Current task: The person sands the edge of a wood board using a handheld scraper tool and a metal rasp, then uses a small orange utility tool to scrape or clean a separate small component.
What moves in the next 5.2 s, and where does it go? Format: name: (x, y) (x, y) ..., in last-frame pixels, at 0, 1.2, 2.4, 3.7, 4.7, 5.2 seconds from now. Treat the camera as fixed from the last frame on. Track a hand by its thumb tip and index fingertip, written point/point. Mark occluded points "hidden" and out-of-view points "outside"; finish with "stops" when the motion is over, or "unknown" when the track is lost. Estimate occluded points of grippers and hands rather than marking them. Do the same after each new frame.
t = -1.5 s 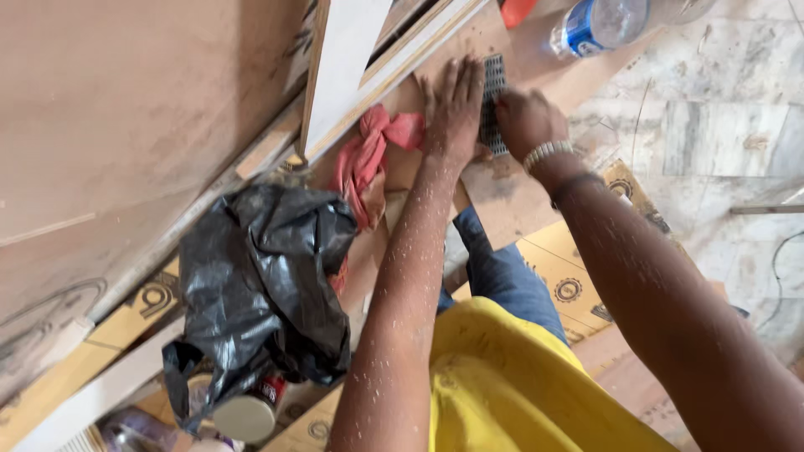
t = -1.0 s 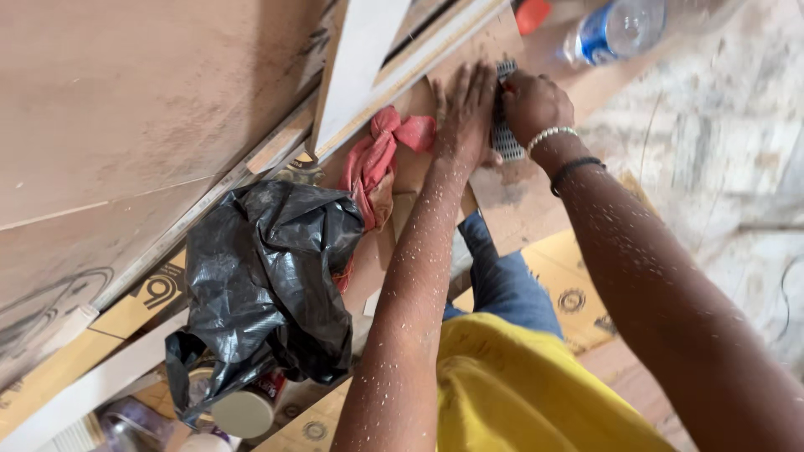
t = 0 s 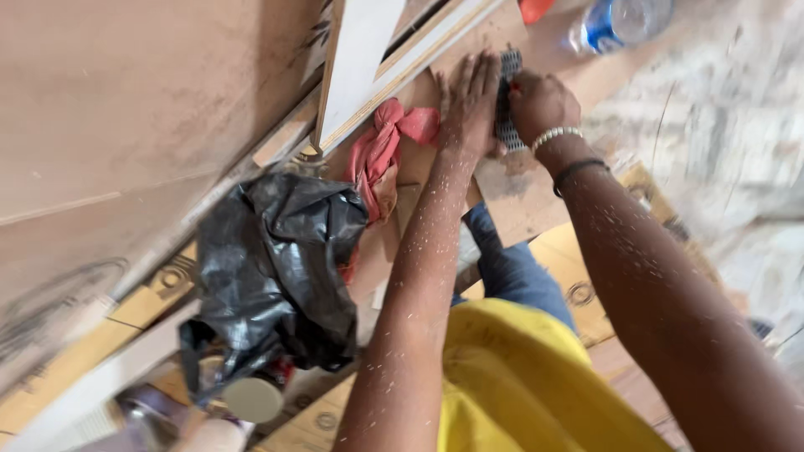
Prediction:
orange flat scraper blade: (514, 88) (513, 152) (772, 208) (676, 167) (631, 188) (614, 322)
black plastic bag: (276, 274) (276, 274) (276, 274) (276, 274) (357, 284) (359, 292)
left hand: (487, 146)/(487, 63) (477, 112)/(481, 53) (654, 204)/(646, 194) (432, 261)/(435, 249) (450, 276)/(427, 260) (556, 324)/(538, 299)
right hand: (514, 93)/(512, 94) (514, 150)/(510, 142) (792, 186)/(728, 212) (680, 172)/(658, 161) (626, 169)/(592, 174) (639, 324)/(613, 320)

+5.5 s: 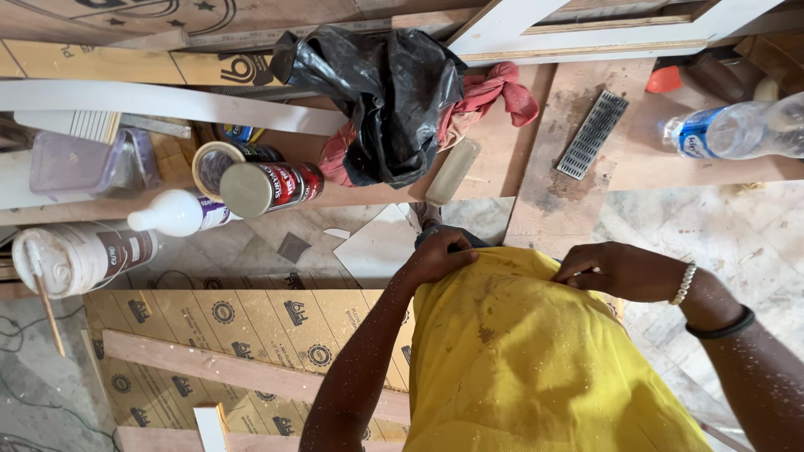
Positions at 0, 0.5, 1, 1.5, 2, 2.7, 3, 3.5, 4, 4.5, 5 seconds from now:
orange flat scraper blade: (561, 260) (624, 257) (611, 265) (622, 259) (627, 265) (612, 269) (607, 268) (606, 264) (608, 258) (608, 268) (616, 274)
left hand: (477, 256)/(467, 256) (468, 253)/(456, 252) (470, 246)/(462, 244) (475, 245)/(465, 241) (519, 227)/(520, 212) (655, 290)/(674, 259) (658, 294)/(683, 261) (659, 288)/(696, 260) (660, 278)/(692, 247) (656, 287)/(677, 236) (649, 299)/(674, 237)
right hand: (572, 285)/(555, 281) (637, 245)/(615, 247) (626, 267)/(605, 260) (623, 272)/(614, 261) (632, 280)/(614, 269) (617, 281)/(606, 271) (612, 280)/(603, 266) (610, 277)/(600, 262) (611, 272)/(599, 261) (618, 271)/(594, 258) (634, 274)/(602, 261)

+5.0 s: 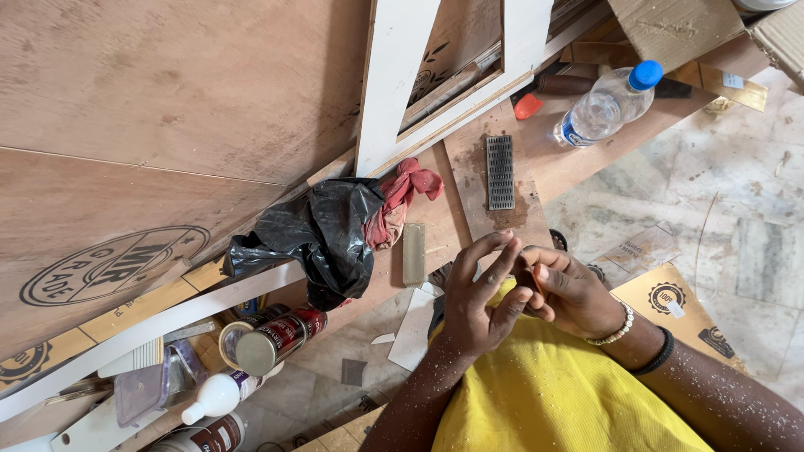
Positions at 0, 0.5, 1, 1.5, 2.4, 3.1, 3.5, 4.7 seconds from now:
orange flat scraper blade: (531, 275) (540, 268) (535, 272) (521, 272) (547, 206) (507, 188) (508, 173) (498, 182)
left hand: (529, 291)/(515, 237) (539, 293)/(520, 237) (531, 296)/(511, 229) (500, 261)/(514, 242) (525, 250)/(503, 222) (491, 160)/(483, 127) (492, 184)/(488, 117) (490, 194)/(477, 117)
right hand: (543, 268)/(517, 270) (553, 259)/(525, 267) (550, 270)/(524, 284) (528, 266)/(510, 264) (551, 220)/(547, 190) (511, 198)/(509, 179) (506, 189)/(504, 173) (499, 189)/(498, 176)

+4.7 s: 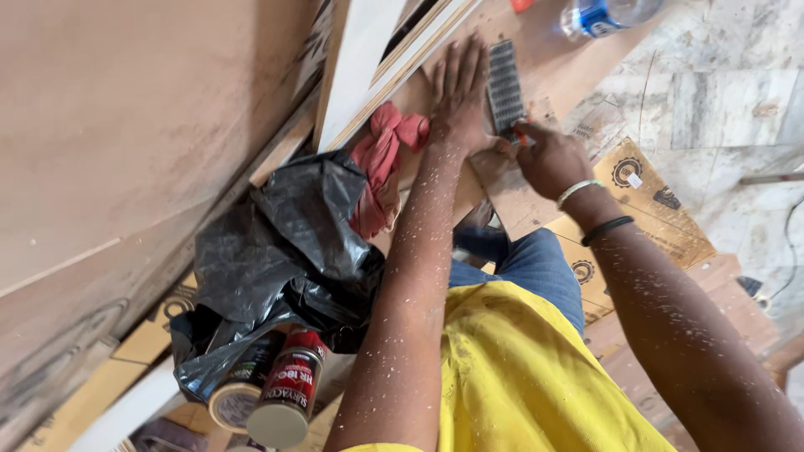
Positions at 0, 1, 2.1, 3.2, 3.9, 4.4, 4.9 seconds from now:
orange flat scraper blade: (521, 136) (526, 137) (514, 86) (521, 142) (510, 88) (513, 77) (507, 80)
left hand: (505, 147)/(481, 42) (508, 156)/(483, 49) (503, 161)/(485, 52) (502, 152)/(485, 48) (510, 161)/(487, 50) (502, 165)/(483, 56) (503, 161)/(484, 46)
right hand: (525, 147)/(517, 126) (527, 146)/(520, 131) (518, 94)/(511, 76) (523, 154)/(516, 136) (516, 93)/(510, 77) (516, 97)/(507, 81) (516, 88)/(507, 68)

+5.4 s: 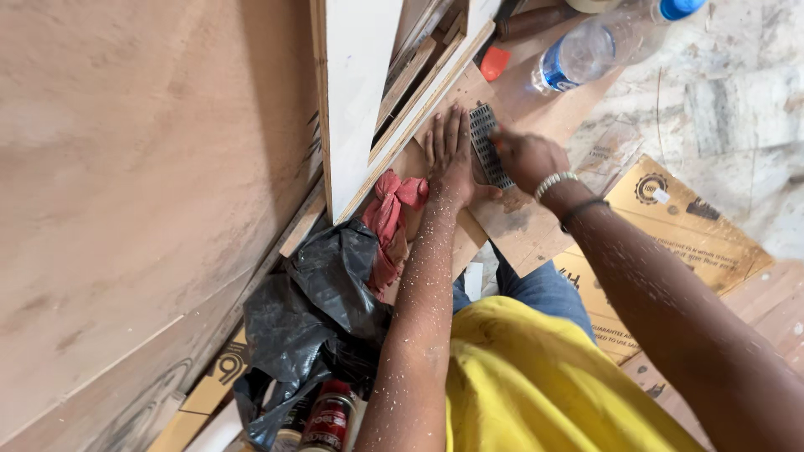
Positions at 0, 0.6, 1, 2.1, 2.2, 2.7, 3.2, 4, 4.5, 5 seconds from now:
orange flat scraper blade: (501, 157) (517, 187) hidden hidden (488, 122) (491, 118) (491, 131) (490, 129) stops
right hand: (503, 144)/(492, 136) (518, 195)/(510, 178) (508, 165)/(501, 150) (505, 168)/(499, 159) (498, 140)/(490, 129) (498, 130)/(483, 117) (496, 141)/(487, 127) (502, 143)/(493, 132) (501, 135)/(491, 121) (499, 134)/(490, 118)

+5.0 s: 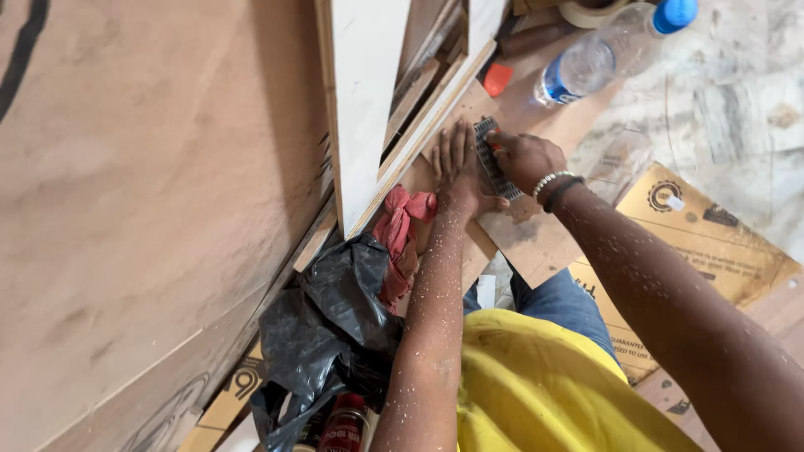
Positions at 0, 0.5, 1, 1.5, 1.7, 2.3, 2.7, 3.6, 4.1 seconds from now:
orange flat scraper blade: (495, 144) hidden hidden hidden hidden hidden (489, 146) (489, 135) (629, 226)
left hand: (506, 213)/(465, 126) (506, 210)/(456, 125) (501, 209)/(454, 127) (496, 206)/(454, 126) (499, 205)/(457, 124) (498, 205)/(460, 126) (505, 212)/(459, 131) (505, 209)/(457, 129) (490, 191)/(453, 105)
right hand: (500, 152)/(490, 138) (493, 155)/(484, 144) (496, 176)/(488, 168) (504, 194)/(495, 181) (500, 178)/(498, 171) (496, 172)/(490, 159) (494, 154)/(485, 142) (492, 139)/(484, 129) (648, 213)/(600, 208)

